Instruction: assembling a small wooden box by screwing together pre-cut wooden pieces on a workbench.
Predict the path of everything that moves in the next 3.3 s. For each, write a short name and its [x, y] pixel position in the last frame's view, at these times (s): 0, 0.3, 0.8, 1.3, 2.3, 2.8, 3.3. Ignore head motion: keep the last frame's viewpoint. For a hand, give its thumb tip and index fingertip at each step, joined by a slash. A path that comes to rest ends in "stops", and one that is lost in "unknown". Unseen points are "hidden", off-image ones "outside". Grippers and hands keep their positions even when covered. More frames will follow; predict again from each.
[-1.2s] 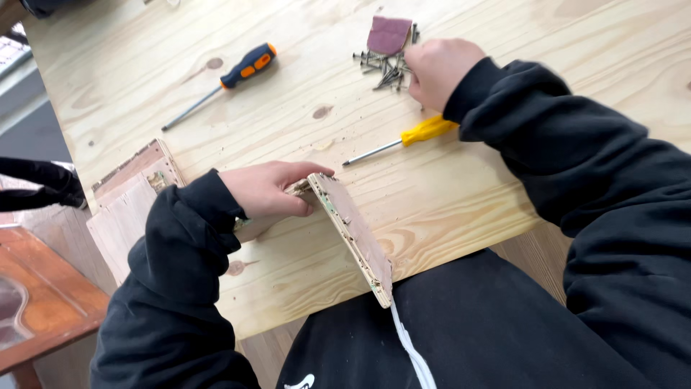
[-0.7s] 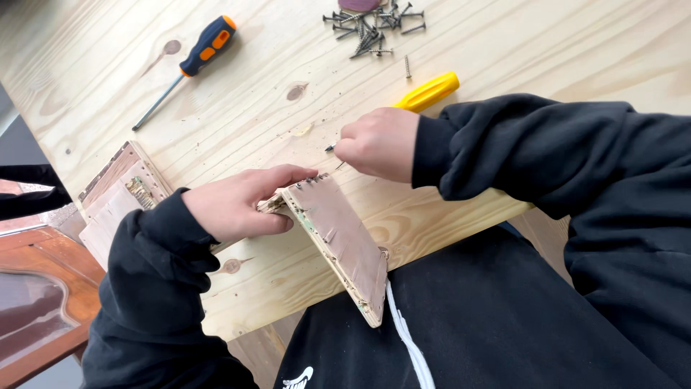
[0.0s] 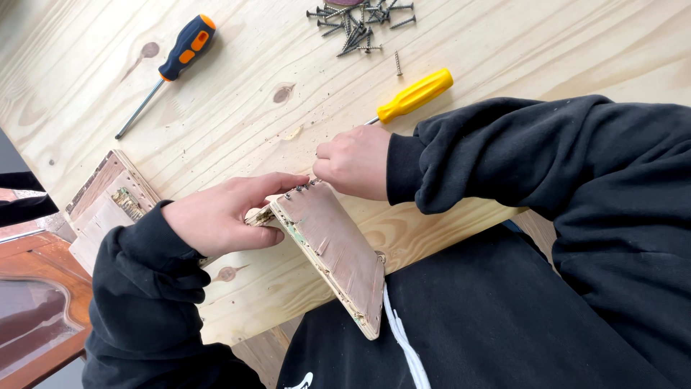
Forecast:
yellow-handled screwdriver: [387, 112] [387, 112] [382, 114] [389, 113] [378, 124] [376, 124] [427, 92]
joined L-shaped plywood panels: [321, 244] [319, 245] [314, 247] [315, 240] [317, 243] [315, 245] [295, 262]
left hand: [276, 235]/[305, 183] [276, 233]/[306, 179] [270, 235]/[306, 183] [272, 232]/[305, 179] [273, 234]/[306, 178] [272, 234]/[307, 180] [226, 270]/[221, 175]
right hand: [332, 172]/[330, 172] [325, 179]/[316, 175] [411, 117]/[400, 85] [403, 104]/[386, 100] [390, 116]/[373, 109] [410, 99]/[398, 80] [457, 63]/[458, 75]

